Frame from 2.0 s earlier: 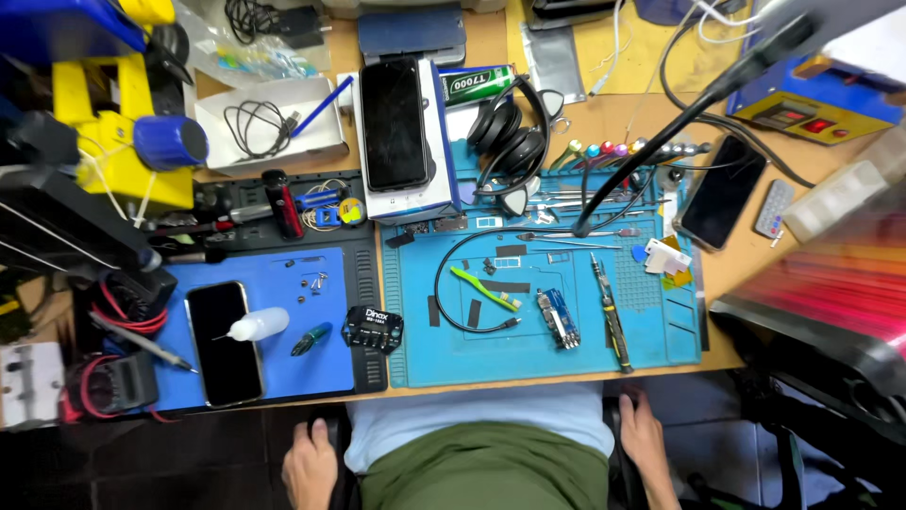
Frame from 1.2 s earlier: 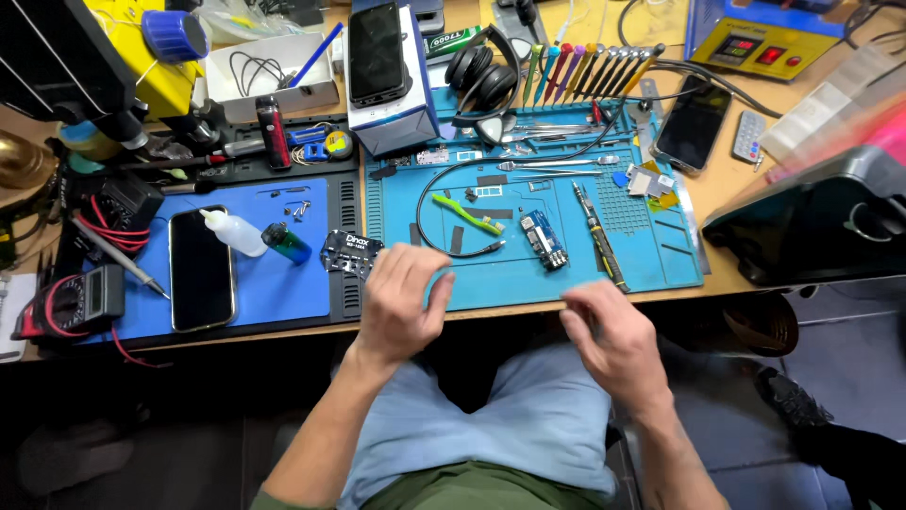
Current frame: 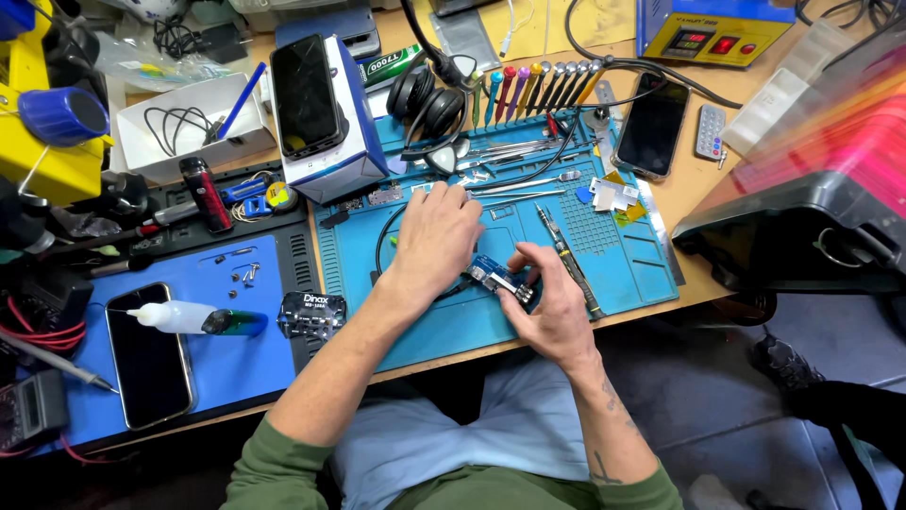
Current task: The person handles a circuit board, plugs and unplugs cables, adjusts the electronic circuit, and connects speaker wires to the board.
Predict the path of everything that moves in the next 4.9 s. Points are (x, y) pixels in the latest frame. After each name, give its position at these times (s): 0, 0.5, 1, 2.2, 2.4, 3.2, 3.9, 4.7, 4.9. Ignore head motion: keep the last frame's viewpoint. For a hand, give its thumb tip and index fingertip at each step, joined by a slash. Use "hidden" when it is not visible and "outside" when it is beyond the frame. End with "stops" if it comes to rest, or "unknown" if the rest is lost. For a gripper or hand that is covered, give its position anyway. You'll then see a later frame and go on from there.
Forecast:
small blue circuit board: (501, 279) (497, 278) (494, 278) (492, 278) (487, 278) (482, 280) (488, 281) (489, 291) (490, 290)
green toothbrush: (429, 264) (429, 264) (429, 264) (429, 264) (429, 264) (429, 264) (429, 264) (426, 276) (420, 244)
left hand: (477, 224)/(472, 213) (458, 195)/(457, 205) (458, 215)/(457, 221) (460, 229)/(459, 231) (435, 274)/(435, 277) (309, 334)/(314, 302) (431, 300)/(426, 293) (409, 259)/(408, 265) (402, 246)/(405, 250)
right hand: (504, 288)/(518, 241) (499, 280)/(499, 263) (489, 291)/(497, 264) (483, 289)/(494, 258) (504, 276)/(503, 250) (476, 286)/(486, 258) (477, 293)/(485, 263) (485, 302)/(484, 275) (484, 299)/(483, 275)

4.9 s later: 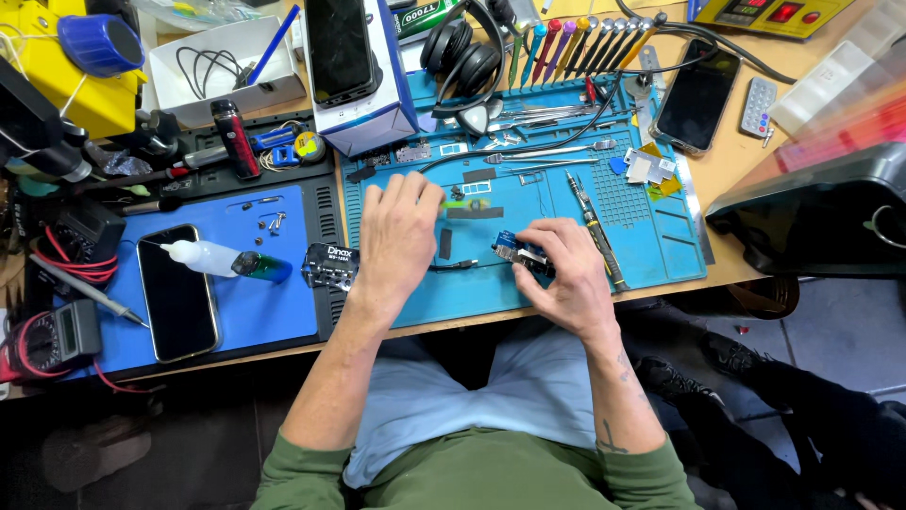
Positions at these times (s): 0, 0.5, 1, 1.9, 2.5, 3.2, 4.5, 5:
small blue circuit board: (521, 254) (525, 251) (518, 253) (505, 250) (505, 254) (513, 224) stops
green toothbrush: (453, 204) (464, 178) (455, 182) stops
black USB cable: (432, 166) (432, 166) (409, 185) (405, 190) (404, 193) (414, 190) (430, 198) (429, 198)
left hand: (434, 205)/(437, 209) (437, 187)/(441, 185) (493, 256)/(485, 225) (470, 253)/(473, 244) (469, 251)/(474, 248) (479, 262)/(473, 261) (489, 245)/(488, 237) (489, 243)/(486, 235)
right hand: (515, 262)/(517, 237) (515, 259)/(521, 235) (506, 259)/(520, 229) (501, 267)/(518, 228) (525, 264)/(508, 228) (533, 228)/(511, 205) (531, 243)/(510, 209) (526, 245)/(512, 207)

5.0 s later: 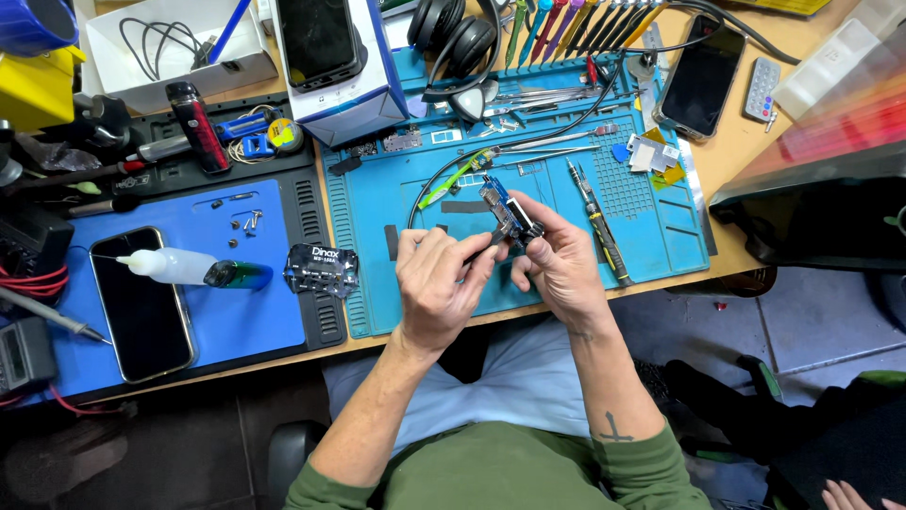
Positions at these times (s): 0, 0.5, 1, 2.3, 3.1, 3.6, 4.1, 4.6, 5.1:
small blue circuit board: (510, 213) (505, 213) (525, 202) (519, 219) stops
black USB cable: (422, 191) (419, 193) (423, 218) (443, 247) stops
left hand: (494, 244)/(490, 236) (491, 240)/(487, 235) (523, 271)/(519, 264) (533, 250)/(523, 258) (535, 256)/(518, 267) stops
right hand: (528, 242)/(511, 199) (511, 249)/(513, 201) (545, 232)/(527, 188) (558, 244)/(519, 200) (558, 244)/(515, 199) stops

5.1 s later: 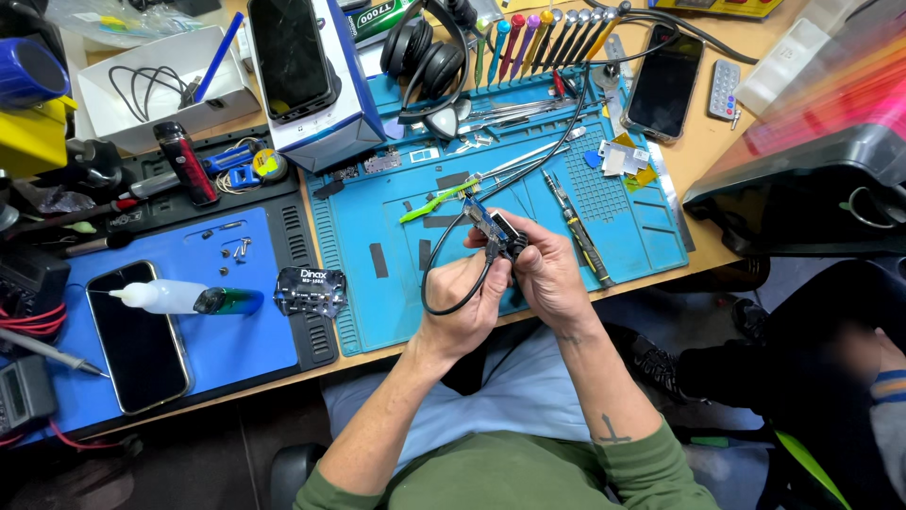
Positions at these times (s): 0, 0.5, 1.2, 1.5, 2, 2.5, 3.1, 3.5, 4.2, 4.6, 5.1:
small blue circuit board: (494, 228) (494, 228) (492, 230) (490, 232) (501, 220) (490, 243) (480, 241) stops
black USB cable: (428, 264) (427, 264) (427, 263) (423, 264) (438, 258) (469, 332) (493, 333) (499, 335) stops
left hand: (506, 259)/(501, 277) (505, 258)/(499, 279) (510, 256)/(511, 286) (508, 260)/(509, 289) (537, 309)/(530, 281) (496, 286)/(492, 223) (490, 265)/(470, 221) (491, 262)/(471, 227) stops
right hand: (524, 248)/(487, 207) (525, 251)/(488, 206) (525, 249)/(487, 210) (521, 253)/(485, 212) (537, 238)/(503, 204) (529, 244)/(493, 222) (526, 244)/(500, 209) (517, 252)/(494, 219) stops

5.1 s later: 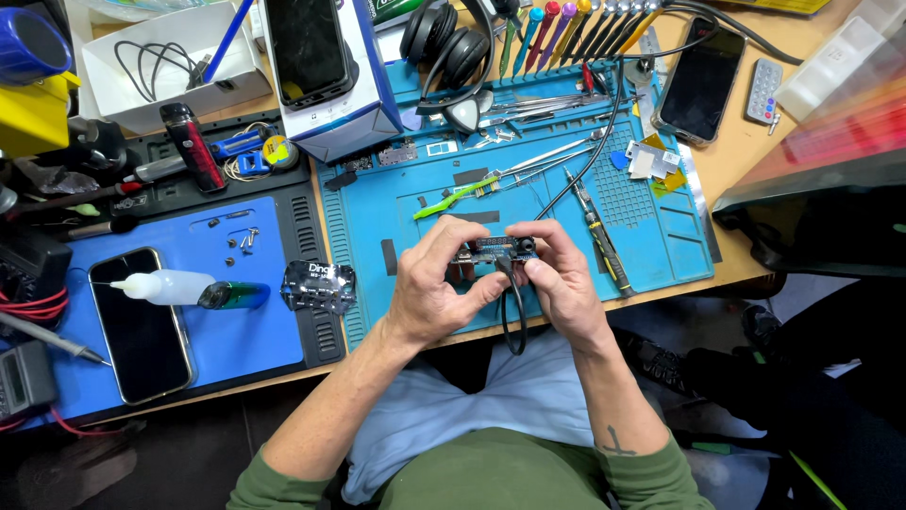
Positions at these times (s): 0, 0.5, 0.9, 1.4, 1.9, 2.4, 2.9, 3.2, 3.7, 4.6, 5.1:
black USB cable: (517, 350) (516, 350) (516, 350) (515, 350) (517, 352) (517, 352) (523, 351) (533, 351) (542, 350) (549, 349) (549, 346)
left hand: (510, 272)/(489, 236) (509, 273)/(489, 236) (508, 275)/(488, 236) (508, 274)/(489, 236) (508, 274)/(489, 236) (509, 275)/(490, 236) (511, 277)/(488, 232) (503, 263)/(491, 234) (493, 261)/(486, 244) (493, 263)/(479, 269) (492, 266)/(475, 274)
right hand: (530, 261)/(511, 228) (529, 261)/(512, 228) (529, 261)/(511, 228) (529, 261)/(511, 227) (529, 262)/(512, 228) (530, 262)/(512, 226) (533, 257)/(521, 217) (534, 255)/(520, 212) (533, 251)/(546, 193) (535, 254)/(543, 251) (526, 254)/(535, 253)

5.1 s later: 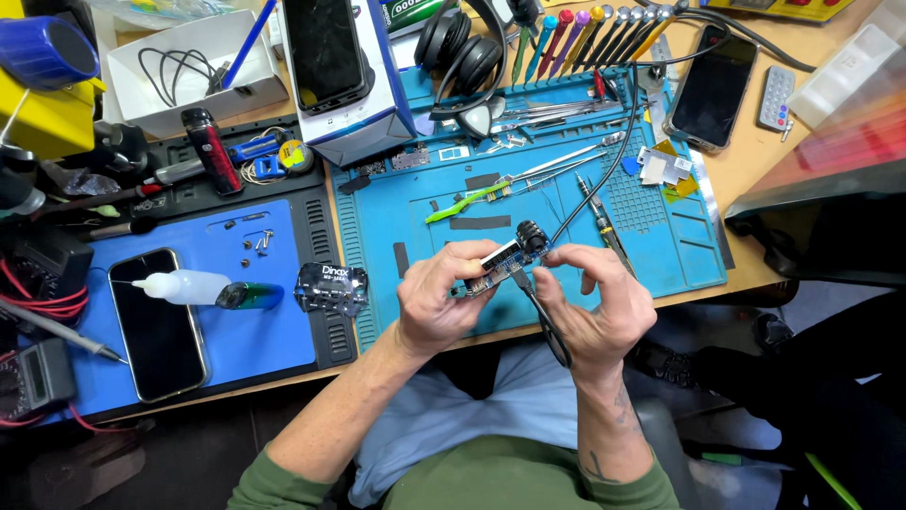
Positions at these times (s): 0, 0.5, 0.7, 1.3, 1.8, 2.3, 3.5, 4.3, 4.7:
small blue circuit board: (505, 259) (504, 258) (504, 257) (504, 257) (501, 263) (504, 264) (490, 255) (509, 253) (523, 247)
black USB cable: (559, 351) (557, 352) (556, 353) (555, 355) (543, 360) (545, 362) (536, 355) (525, 353) (532, 357)
left hand: (502, 271)/(485, 278) (502, 271)/(485, 278) (500, 267)/(485, 275) (498, 267)/(481, 276) (497, 269)/(479, 279) (497, 272)/(484, 280) (483, 263)/(475, 265) (496, 263)/(485, 248) (484, 253)/(464, 249)
right hand: (537, 259)/(546, 258) (532, 250)/(543, 253) (533, 250)/(542, 252) (529, 265)/(541, 255) (538, 269)/(540, 263) (544, 270)/(543, 263) (556, 287)/(542, 280) (524, 271)/(526, 226) (539, 267)/(548, 222)

